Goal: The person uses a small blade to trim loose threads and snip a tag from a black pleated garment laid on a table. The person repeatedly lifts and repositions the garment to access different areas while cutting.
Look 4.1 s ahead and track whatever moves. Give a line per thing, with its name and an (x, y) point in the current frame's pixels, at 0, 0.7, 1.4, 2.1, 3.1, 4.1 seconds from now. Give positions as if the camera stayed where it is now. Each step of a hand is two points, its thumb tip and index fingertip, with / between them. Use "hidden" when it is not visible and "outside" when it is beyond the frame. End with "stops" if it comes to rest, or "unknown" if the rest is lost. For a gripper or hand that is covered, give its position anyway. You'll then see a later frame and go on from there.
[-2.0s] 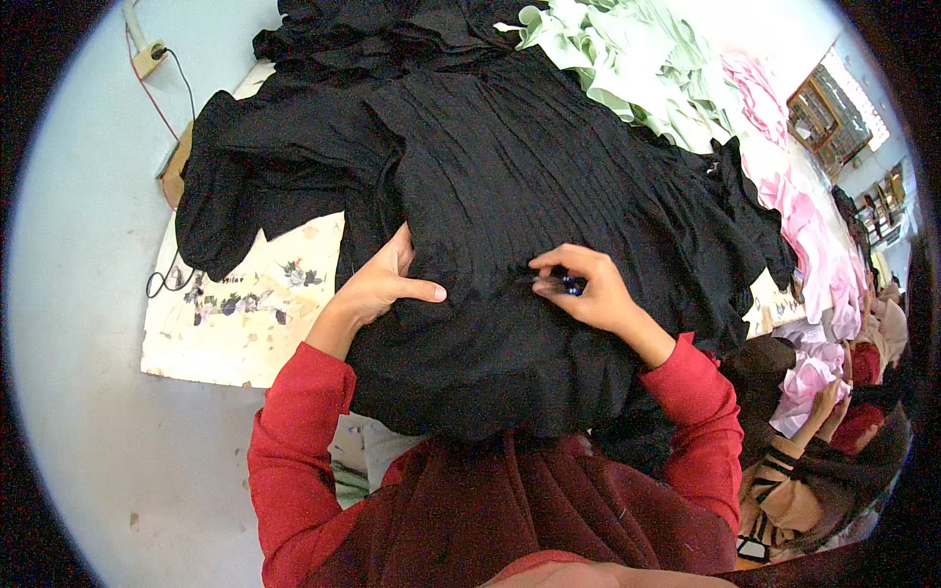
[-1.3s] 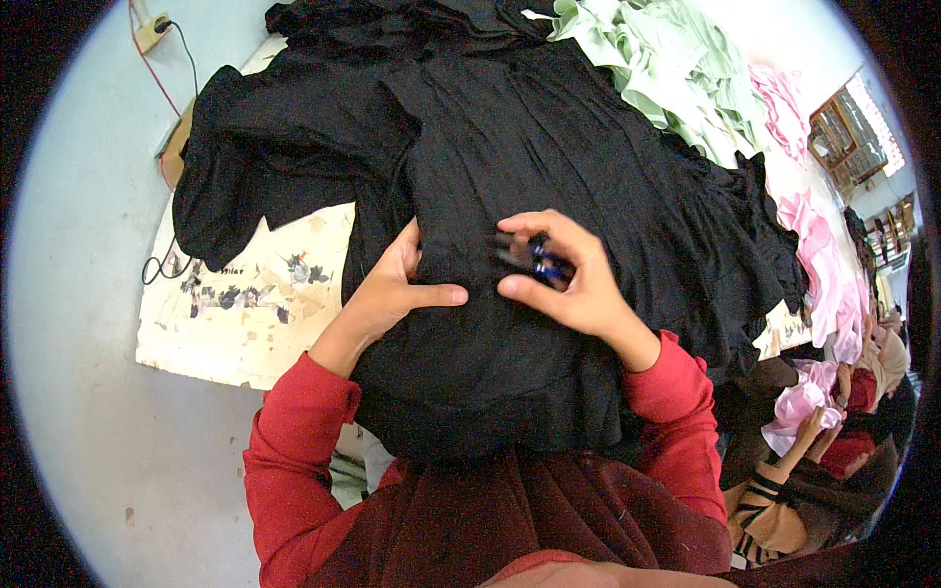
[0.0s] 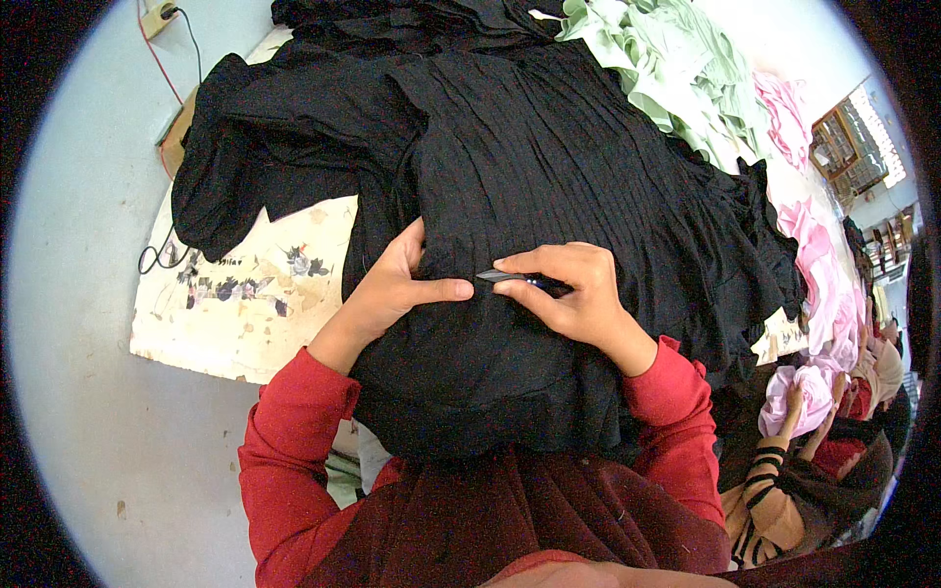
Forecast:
blue-handled thread snips: (523, 279) (513, 304) (513, 293) (498, 279) (516, 288) (511, 277)
left hand: (474, 293)/(461, 213) (477, 296)/(442, 201) (467, 298)/(433, 202) (470, 291)/(431, 195) (444, 254)/(460, 223) (444, 277)/(456, 239)
right hand: (501, 288)/(502, 266) (492, 312)/(496, 295) (489, 301)/(501, 279) (479, 288)/(488, 266) (481, 289)/(461, 259) (491, 287)/(493, 260)

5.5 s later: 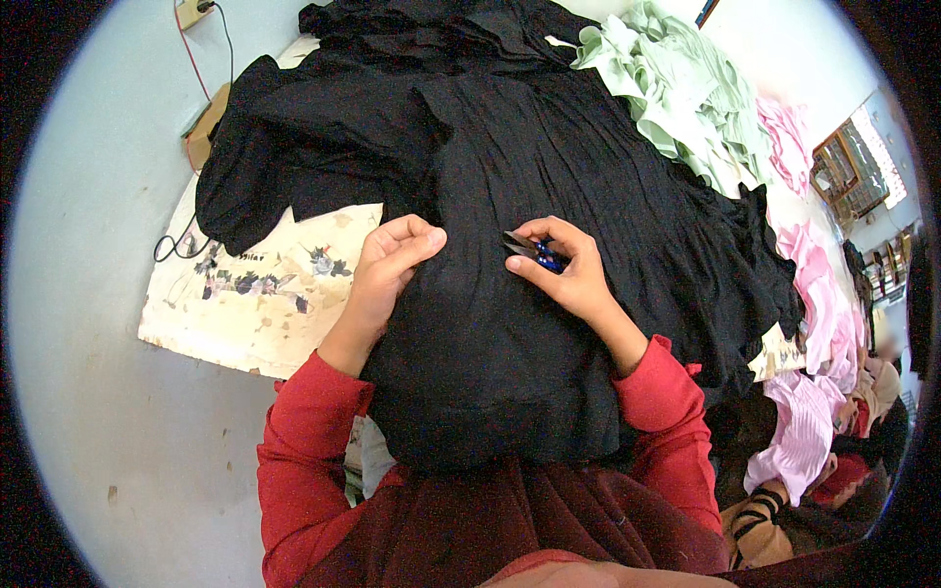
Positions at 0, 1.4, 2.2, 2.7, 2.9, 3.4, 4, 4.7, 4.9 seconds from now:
black pleated garment: (526, 247) (529, 244) (526, 244) (521, 245) (523, 247) (535, 256) (542, 243) (540, 232) (446, 286)
blue-handled thread snips: (537, 253) (532, 265) (503, 284) (558, 227) (546, 226) (557, 205) (635, 168) (695, 35) (481, 40)
left hand: (436, 232)/(439, 245) (472, 302)/(456, 218) (470, 297)/(455, 220) (454, 254)/(458, 215) (452, 229)/(477, 230) (466, 198)/(493, 205) (455, 174)/(472, 173) (522, 107)/(536, 94) (478, 196)/(485, 183)
right hand: (508, 262)/(517, 236) (495, 282)/(501, 250) (481, 297)/(485, 273) (521, 225)/(538, 205) (503, 219)/(514, 218) (524, 188)/(529, 199) (610, 143)/(608, 161) (654, 6)/(582, 24) (427, 6)/(343, 73)

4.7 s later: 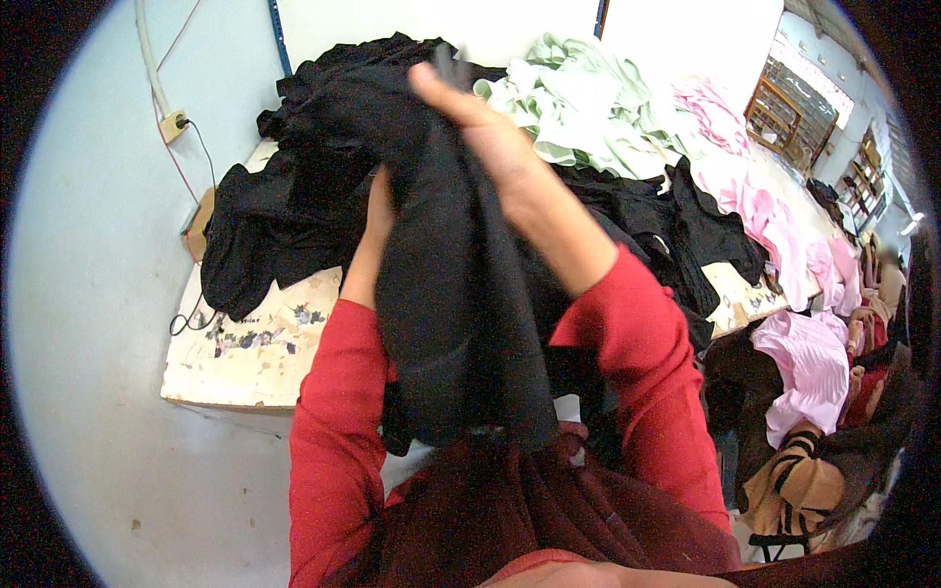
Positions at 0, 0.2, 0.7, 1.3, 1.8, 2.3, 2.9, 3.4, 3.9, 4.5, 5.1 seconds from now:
black pleated garment: (463, 257) (401, 318) (450, 235) (465, 294) (461, 293) (452, 303) stops
blue-handled thread snips: (453, 73) (331, 142) (649, 102) (546, 361) (512, 408) (544, 336) (567, 250) (489, 316) (501, 298) (488, 318) (486, 319)
left hand: (414, 165)/(426, 152) (406, 241)/(414, 231) (271, 137)/(267, 142) (409, 378)/(422, 326) (453, 363)/(460, 342) (474, 399)/(488, 369) (474, 403)/(483, 374) (477, 407)/(489, 376) (474, 389)/(479, 358) (461, 368)/(457, 342) (460, 368)/(456, 343)
right hand: (415, 75)/(386, 107) (299, 136)/(275, 176) (602, 90)/(596, 103) (528, 359)/(516, 330) (503, 417)/(485, 401) (522, 341)/(507, 312) (539, 259)/(543, 238) (477, 323)/(479, 308) (484, 310)/(486, 291) (478, 324)/(480, 312) (475, 326)/(477, 314)

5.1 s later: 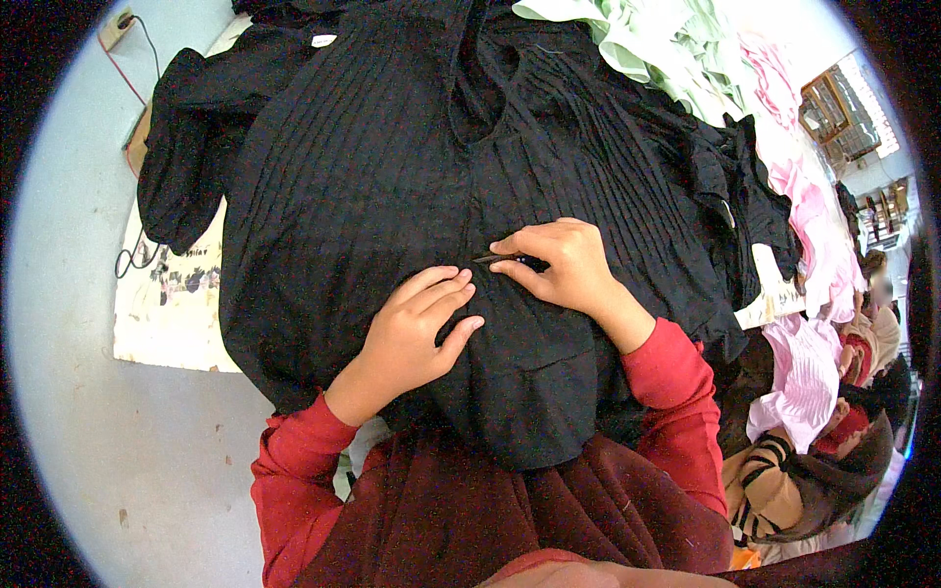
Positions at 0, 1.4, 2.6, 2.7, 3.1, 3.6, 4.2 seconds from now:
blue-handled thread snips: (513, 260) (514, 256) (536, 238) (530, 251) (533, 252) (516, 254) (502, 257)
right hand: (497, 267)/(502, 251) (497, 264)/(502, 249) (513, 252)/(518, 227) (513, 260)/(518, 237) (517, 261)/(523, 244) (493, 267)/(501, 241) (490, 266)/(493, 248)

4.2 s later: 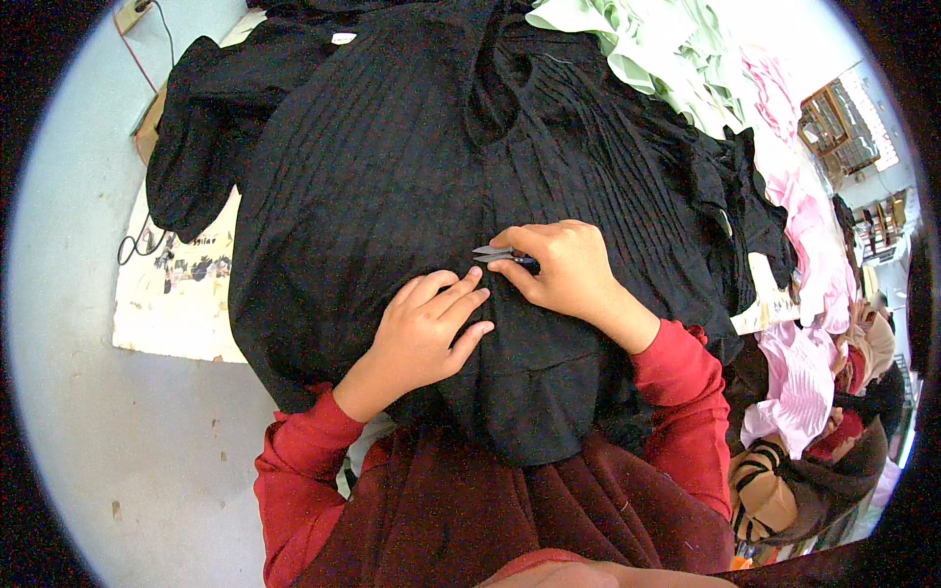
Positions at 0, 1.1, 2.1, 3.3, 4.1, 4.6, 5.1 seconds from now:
blue-handled thread snips: (509, 257) (497, 257) (558, 224) (536, 221) (541, 181) (565, 200) (539, 202)
left hand: (486, 325)/(481, 292) (486, 326)/(482, 293) (443, 306)/(446, 236) (456, 206)/(450, 217) (471, 201)/(477, 205) (474, 205)/(471, 227) (476, 209)/(474, 229)
right hand: (497, 265)/(500, 248) (484, 261)/(490, 248) (532, 232)/(544, 206) (502, 207)/(487, 184) (495, 188)/(493, 178) (539, 217)/(543, 182) (517, 211)/(532, 190)

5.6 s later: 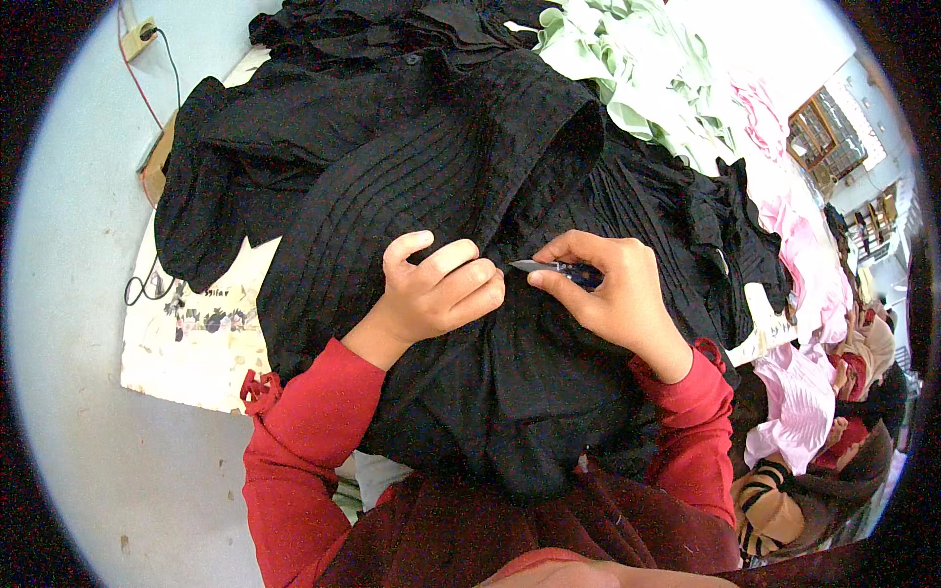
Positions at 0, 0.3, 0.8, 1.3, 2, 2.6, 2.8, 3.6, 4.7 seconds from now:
black pleated garment: (494, 298) (495, 299) (493, 292) (488, 280) (498, 246) (484, 280) stops
blue-handled thread snips: (557, 270) (557, 265) (536, 232) (625, 217) (660, 202) (616, 327) (634, 342) (587, 307) (559, 300)
left hand: (485, 274)/(489, 287) (488, 271)/(485, 291) (484, 272)/(486, 282) (470, 245)/(472, 240) (286, 103)/(257, 128) (316, 232)/(294, 215) (327, 257)/(301, 209) (499, 433)/(521, 390) (502, 436)/(520, 396)
right hand: (536, 278)/(544, 261) (535, 275)/(545, 254) (493, 257)/(491, 243) (582, 217)/(593, 178) (650, 184)/(651, 170) (590, 332)/(596, 289) (601, 340)/(609, 298) (569, 317)/(574, 284) (541, 304)/(546, 292)

